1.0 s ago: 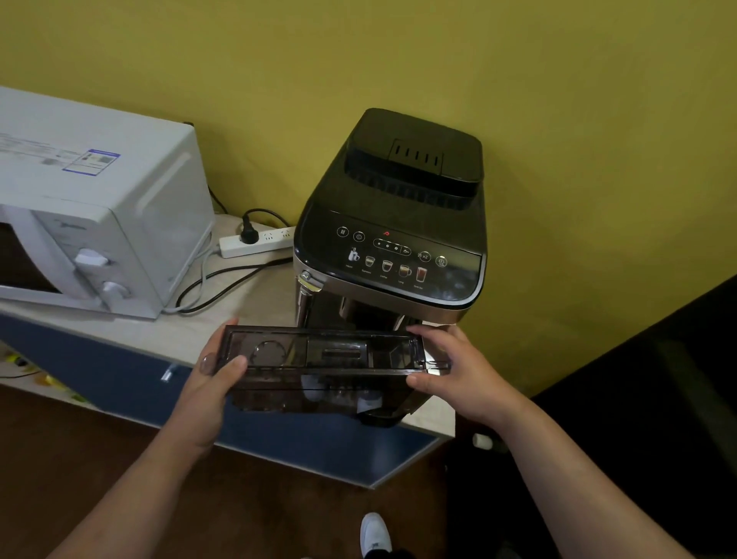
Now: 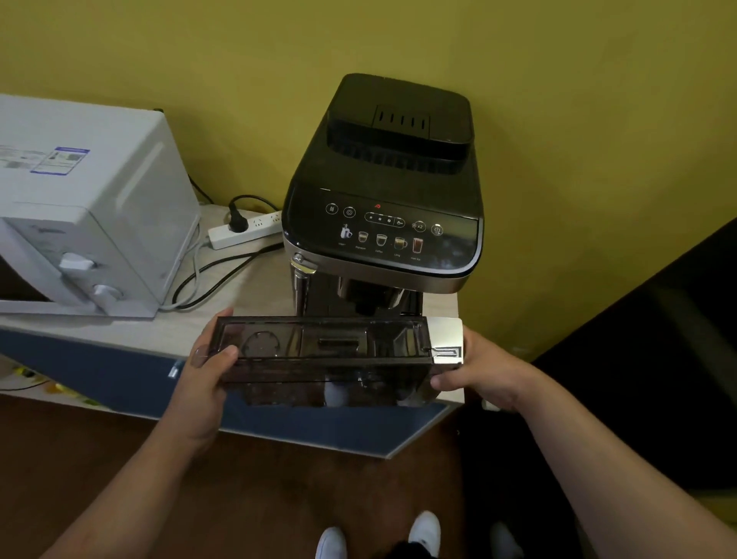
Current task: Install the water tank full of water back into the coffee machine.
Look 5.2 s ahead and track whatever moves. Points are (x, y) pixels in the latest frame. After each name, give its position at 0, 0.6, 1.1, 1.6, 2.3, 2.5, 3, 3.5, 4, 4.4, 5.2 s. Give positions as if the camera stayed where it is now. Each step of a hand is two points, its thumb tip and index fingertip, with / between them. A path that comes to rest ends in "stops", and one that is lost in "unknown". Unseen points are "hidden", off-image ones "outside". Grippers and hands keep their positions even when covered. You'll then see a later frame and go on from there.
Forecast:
transparent water tank with silver end: (337, 358) (362, 433) outside (457, 505) (442, 443) (441, 436) (433, 408) (432, 385) (427, 368) stops
left hand: (234, 350)/(235, 309) (234, 343)/(265, 347) (454, 546)/(472, 461) (470, 498)/(500, 440) (450, 437)/(490, 406) (443, 426)/(483, 398) (434, 394)/(474, 372) (417, 370)/(445, 328) (338, 253)/(311, 194) (336, 253)/(313, 197) (331, 253)/(313, 204)
right hand: (432, 394)/(417, 337) (451, 519)/(453, 437) outside outside (409, 518)/(466, 521) (401, 506)/(459, 506) (393, 467)/(445, 465) (397, 430)/(442, 432) (395, 418)/(438, 414) (391, 410)/(434, 404) (419, 381)/(460, 333)

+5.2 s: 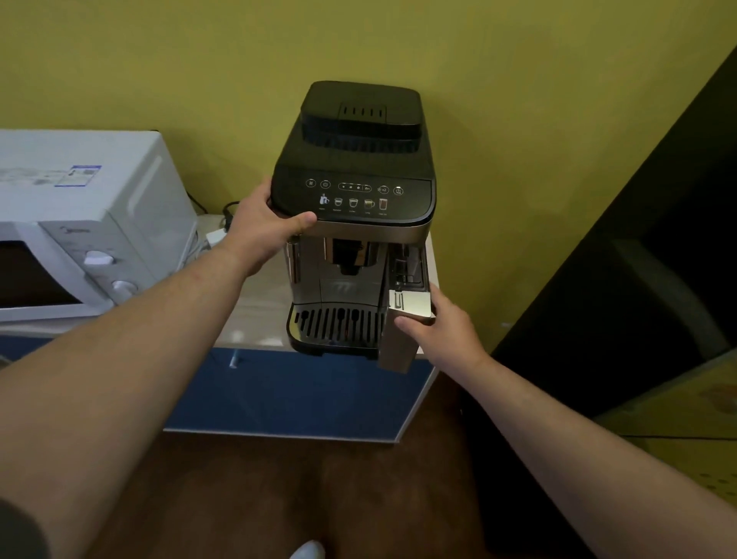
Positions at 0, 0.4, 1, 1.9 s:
transparent water tank with silver end: (407, 304) (403, 288) (397, 275) (396, 275)
right hand: (397, 316)/(430, 278) (394, 291)/(420, 262) (395, 253)/(400, 241) (396, 251)/(404, 237)

